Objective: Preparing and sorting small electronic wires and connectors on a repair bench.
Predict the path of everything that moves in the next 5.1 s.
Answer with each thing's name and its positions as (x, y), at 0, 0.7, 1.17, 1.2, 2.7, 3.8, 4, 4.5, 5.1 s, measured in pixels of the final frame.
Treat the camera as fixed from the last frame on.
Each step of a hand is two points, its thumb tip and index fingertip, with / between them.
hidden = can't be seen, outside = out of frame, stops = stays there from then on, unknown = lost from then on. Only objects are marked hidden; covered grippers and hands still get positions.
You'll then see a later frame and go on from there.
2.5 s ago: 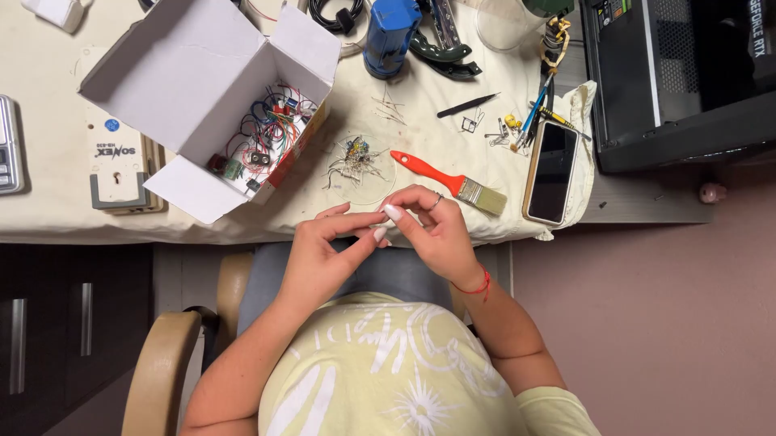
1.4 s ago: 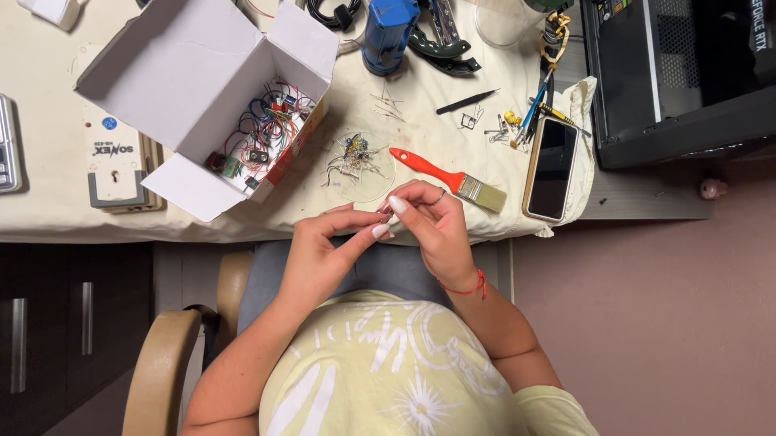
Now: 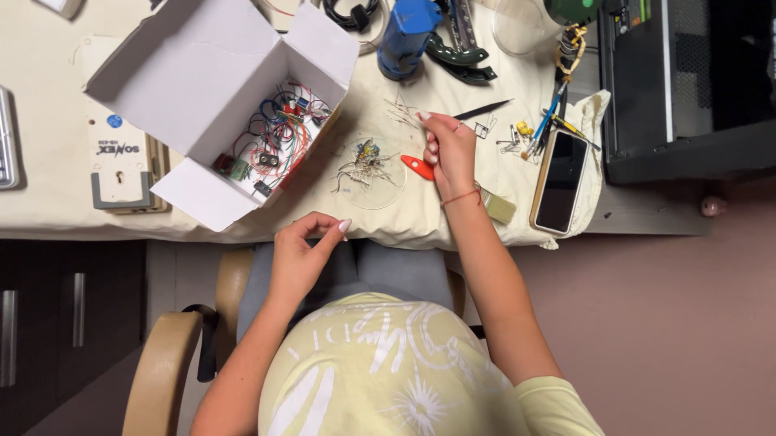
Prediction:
small thin wire lead: hidden (390, 180) (393, 183) (393, 183) (383, 212) (384, 209) (383, 208) (379, 206) (374, 213)
left hand: (345, 225)/(344, 228) (346, 221)/(345, 219) (351, 222)/(350, 222) (351, 222)/(350, 222) (384, 207)/(385, 206) (380, 203)/(381, 203) (379, 205)/(378, 205) (374, 192)/(376, 194) (372, 192)/(374, 196)
right hand: (423, 117)/(421, 116) (402, 190)/(401, 177) (399, 188)/(403, 186) (400, 189)/(404, 186) (386, 215)/(387, 215) (385, 214)/(387, 215) (384, 215)/(384, 214) (383, 217)/(385, 208) (380, 225)/(379, 223)

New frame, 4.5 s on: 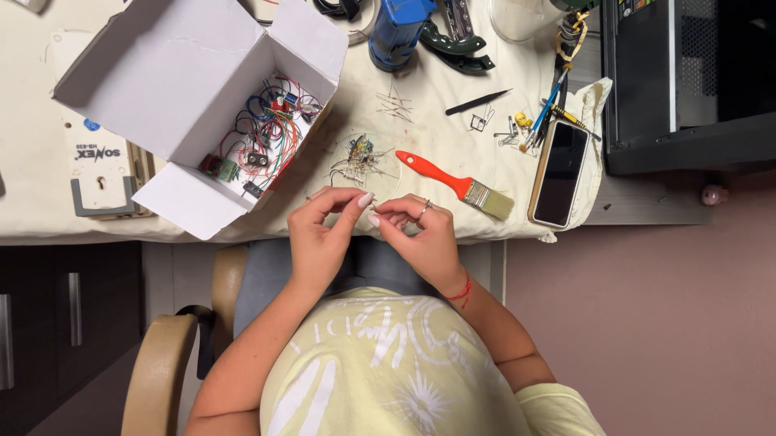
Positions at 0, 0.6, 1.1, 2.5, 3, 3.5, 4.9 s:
small thin wire lead: (372, 208) (368, 216) (372, 212) (380, 218) (375, 232) (376, 219) (376, 223)
left hand: (366, 195)/(368, 197) (364, 194)/(367, 198) (363, 192)/(365, 195) (383, 207)/(377, 196) (363, 191)/(356, 182) (376, 209)/(369, 198) (372, 211)/(374, 210)
right hand: (377, 220)/(379, 210) (374, 228)/(372, 227) (380, 221)/(374, 218) (377, 226)/(385, 242) (378, 239)/(386, 254) (373, 226)/(377, 232) (370, 231)/(366, 239)

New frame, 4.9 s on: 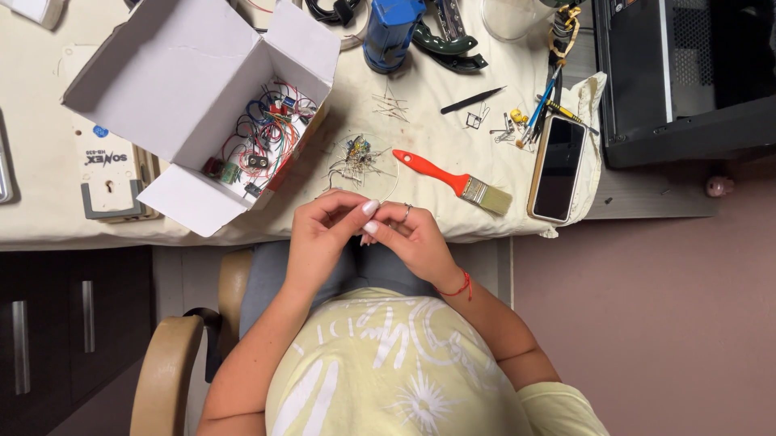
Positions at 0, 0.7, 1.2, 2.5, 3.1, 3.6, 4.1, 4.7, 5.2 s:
small thin wire lead: (372, 217) (369, 224) (377, 224) (400, 109) hidden hidden hidden hidden hidden
left hand: (368, 206)/(370, 205) (369, 209)/(367, 211) (380, 215)/(381, 216) (320, 223)/(323, 227) (324, 221)/(327, 224) (324, 221)/(327, 226) stops
right hand: (366, 225)/(363, 232) (370, 234)/(374, 247) (377, 238)/(376, 250) (409, 118)/(409, 104) (389, 154)/(391, 147) (403, 160)/(399, 143) (392, 157)/(392, 147) (399, 163)/(403, 154) (402, 160)/(409, 157)

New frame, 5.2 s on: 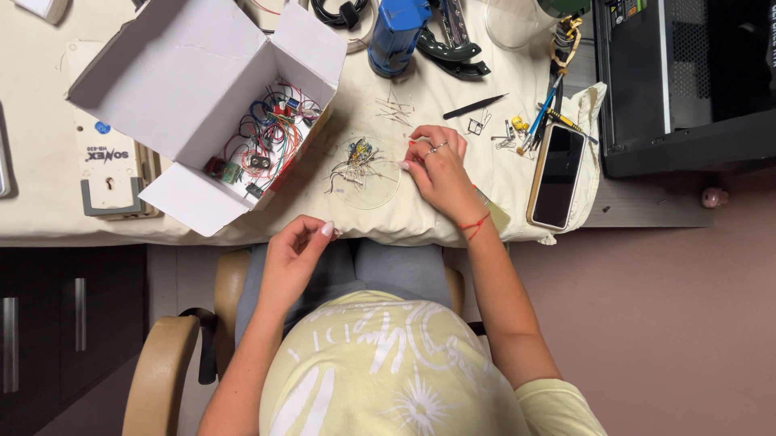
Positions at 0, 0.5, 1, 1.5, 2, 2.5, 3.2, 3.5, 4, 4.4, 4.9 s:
small component with thin wire legs: (398, 162) (383, 213) (385, 223) (383, 231) (376, 245) (377, 240) (374, 231) (379, 234) (387, 246) (395, 247) (398, 247)
left hand: (329, 227)/(332, 232) (372, 215)/(376, 208) (374, 225)/(382, 220) (375, 229)/(381, 220) (376, 243)/(378, 229) (375, 236)/(340, 219) (367, 226)/(342, 188) (374, 234)/(354, 186) (388, 256)/(386, 241) (385, 257)/(391, 244) (387, 258)/(391, 247)
right hand: (404, 164)/(411, 162) (389, 215)/(388, 213) (393, 216)/(385, 236) (390, 230)/(386, 248) (375, 264)/(381, 259) (382, 235)/(385, 250) (386, 231)/(368, 244) (385, 236)/(386, 260) (399, 222)/(395, 238) (397, 224)/(402, 240) (405, 218)/(408, 243)

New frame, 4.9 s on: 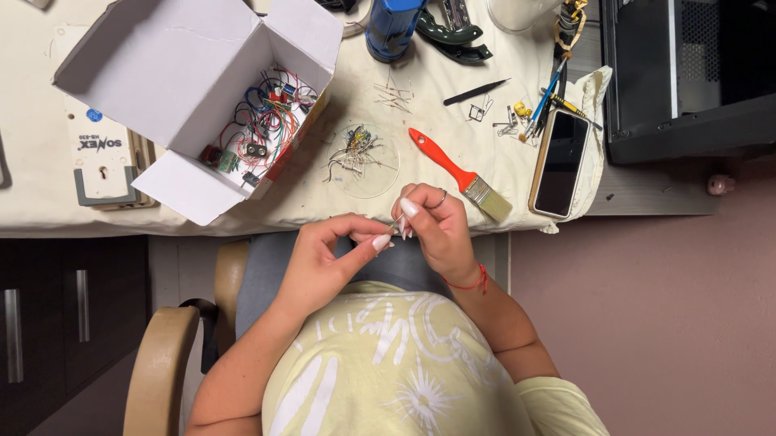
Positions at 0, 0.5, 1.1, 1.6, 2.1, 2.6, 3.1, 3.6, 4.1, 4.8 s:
left hand: (385, 242)/(389, 231) (375, 243)/(386, 233) (396, 234)/(394, 212) (381, 228)/(386, 223) (384, 230)/(391, 222) (377, 229)/(384, 224) (379, 232)/(385, 227) (383, 232)/(387, 228) (386, 235)/(389, 226) (389, 245)/(395, 234)
right hand: (403, 201)/(406, 227) (398, 201)/(401, 224) (405, 195)/(404, 219) (404, 209)/(401, 205) (406, 214)/(396, 216) (404, 211)/(398, 213) (405, 211)/(396, 216) (406, 210)/(397, 221) (401, 211)/(396, 215) (399, 227)/(402, 225)

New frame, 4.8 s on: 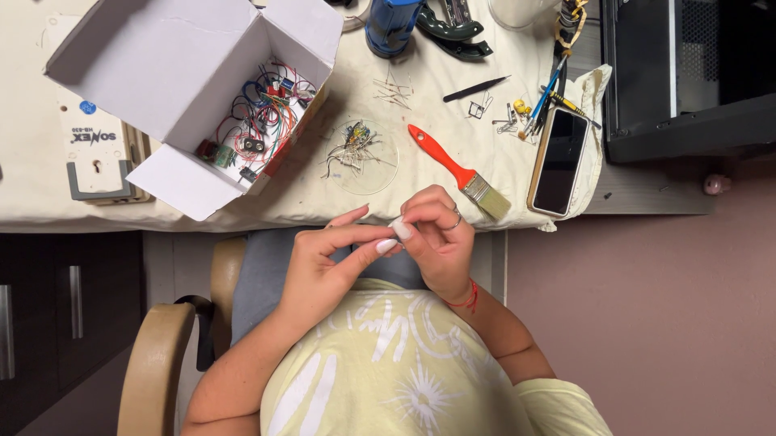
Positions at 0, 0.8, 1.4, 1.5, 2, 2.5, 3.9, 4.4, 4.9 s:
small component with thin wire legs: (399, 236) (399, 237) (399, 234) (397, 231) (396, 234) (381, 225) (381, 221) (391, 227) (391, 225)
left hand: (390, 242)/(396, 231) (389, 247)/(395, 236) (386, 241)/(391, 230) (386, 241)/(391, 230) (388, 244)/(392, 235) (368, 234)/(377, 222) (372, 225)/(372, 226) (381, 236)/(390, 229) (379, 238)/(392, 227)
right hand: (400, 224)/(402, 222) (402, 225)/(405, 225) (414, 211)/(407, 212) (402, 221)/(404, 217) (400, 221)/(403, 224) (413, 203)/(412, 204) (426, 192)/(421, 196) (394, 228)/(396, 213) (397, 221)/(399, 217)

